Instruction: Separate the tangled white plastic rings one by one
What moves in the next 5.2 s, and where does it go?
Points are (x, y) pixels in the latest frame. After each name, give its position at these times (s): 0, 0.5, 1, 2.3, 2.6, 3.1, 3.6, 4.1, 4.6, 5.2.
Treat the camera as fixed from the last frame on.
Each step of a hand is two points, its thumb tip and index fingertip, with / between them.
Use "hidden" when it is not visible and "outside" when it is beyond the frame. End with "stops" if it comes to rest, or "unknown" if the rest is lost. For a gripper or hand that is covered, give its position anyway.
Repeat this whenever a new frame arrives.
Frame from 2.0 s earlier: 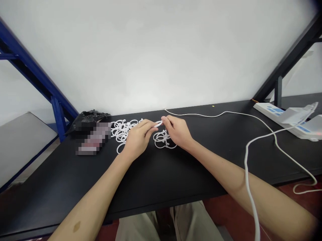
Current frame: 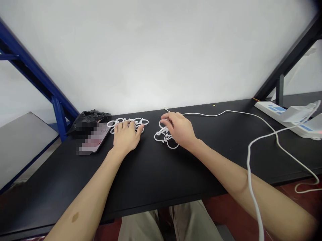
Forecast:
white plastic ring: (164, 125) (164, 127) (163, 127) (157, 124) (156, 124) (153, 121) hidden hidden hidden hidden
white plastic ring: hidden hidden hidden (160, 136) (160, 136) (160, 136) (160, 137) (162, 131) (160, 130) (150, 127)
left hand: (142, 125)/(134, 123) (162, 133)/(163, 127) (159, 128)/(159, 128) (154, 126)/(158, 124) (156, 129)/(158, 129) (154, 127)/(156, 128) (131, 125)/(130, 123) (158, 133)/(158, 130) (157, 132)/(156, 133) (150, 127)/(148, 124)
right hand: (162, 120)/(162, 120) (164, 118)/(161, 120) (157, 124)/(156, 121) (158, 125)/(158, 121) (160, 117)/(158, 118) (161, 116)/(160, 120) (159, 136)/(158, 139) (159, 128)/(161, 135) (158, 126)/(162, 135) (154, 129)/(155, 131)

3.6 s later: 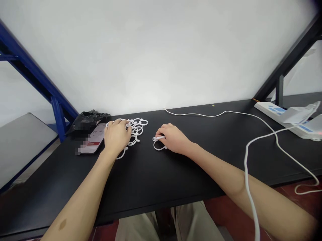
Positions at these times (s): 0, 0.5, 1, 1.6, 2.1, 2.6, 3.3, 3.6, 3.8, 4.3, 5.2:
white plastic ring: (159, 138) (161, 132) (159, 131) (149, 128) (152, 125) (157, 128) (128, 121) hidden hidden hidden hidden
white plastic ring: (159, 145) (159, 145) (159, 145) (159, 145) (159, 145) (159, 145) (159, 145) (157, 144) (156, 136) (152, 126) (155, 131)
left hand: (130, 126)/(129, 124) (157, 134)/(157, 131) (156, 133)/(155, 134) (149, 128)/(148, 124) (153, 124)/(153, 130) (157, 131)/(158, 133) (131, 119)/(131, 124) (129, 124)/(126, 125) (147, 126)/(147, 128) (153, 128)/(151, 127) (156, 136)/(155, 143)
right hand: (159, 137)/(158, 140) (158, 128)/(160, 135) (157, 127)/(161, 136) (153, 130)/(154, 132) (151, 133)/(154, 135) (159, 122)/(157, 126) (154, 146)/(160, 141) (156, 139)/(159, 140) (155, 131)/(157, 131) (158, 121)/(156, 129) (156, 126)/(155, 128)

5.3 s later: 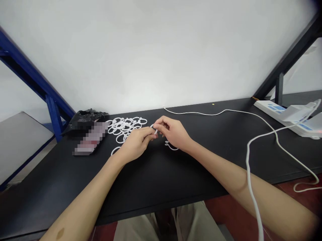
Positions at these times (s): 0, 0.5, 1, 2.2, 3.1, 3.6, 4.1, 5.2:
white plastic ring: (154, 130) (154, 129) (124, 119) hidden hidden hidden hidden hidden
white plastic ring: hidden hidden (168, 131) (149, 129) (153, 131) (152, 131) hidden hidden
left hand: (154, 135)/(154, 141) (153, 134)/(153, 141) (130, 123)/(129, 126) (148, 125)/(147, 129) (158, 133)/(158, 125) (156, 134)/(156, 125) (143, 124)/(139, 116) (142, 125)/(141, 120)
right hand: (155, 125)/(155, 129) (156, 125)/(157, 128) (166, 121)/(174, 125) (157, 124)/(154, 128) (155, 126)/(153, 130) (155, 126)/(154, 131) (149, 138)/(152, 131) (162, 131)/(163, 133)

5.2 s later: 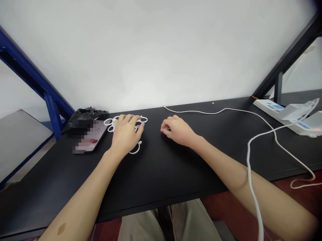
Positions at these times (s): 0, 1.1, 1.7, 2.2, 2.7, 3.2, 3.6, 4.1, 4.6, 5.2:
white plastic ring: hidden hidden (172, 132) (166, 132) (165, 136) (156, 130) (155, 130) (155, 133) (153, 131) hidden
left hand: (142, 123)/(142, 119) (160, 136)/(159, 127) (143, 124)/(139, 117) (136, 123)/(133, 117) (145, 126)/(146, 126) (155, 137)/(160, 127) (159, 136)/(158, 128) (161, 139)/(158, 132) (159, 136)/(156, 127) (131, 124)/(127, 118)
right hand: (162, 130)/(163, 132) (155, 127)/(157, 130) (165, 121)/(171, 125) (166, 123)/(164, 128) (167, 140)/(157, 139) (155, 130)/(154, 130) (155, 127)/(153, 126) (156, 127)/(156, 132) (155, 125)/(154, 128) (157, 129)/(156, 128)

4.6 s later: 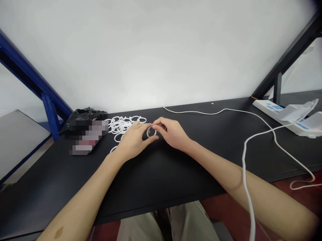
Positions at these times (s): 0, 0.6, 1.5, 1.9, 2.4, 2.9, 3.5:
pile of white plastic rings: (122, 128) (122, 128) (130, 131) stops
left hand: (158, 137)/(154, 128) (130, 124)/(125, 119) (139, 127)/(133, 118) (140, 128)/(131, 118) (139, 126)/(129, 116) (143, 129)/(136, 117) (142, 132)/(134, 117)
right hand: (154, 126)/(152, 129) (156, 130)/(155, 129) (155, 133)/(154, 132) stops

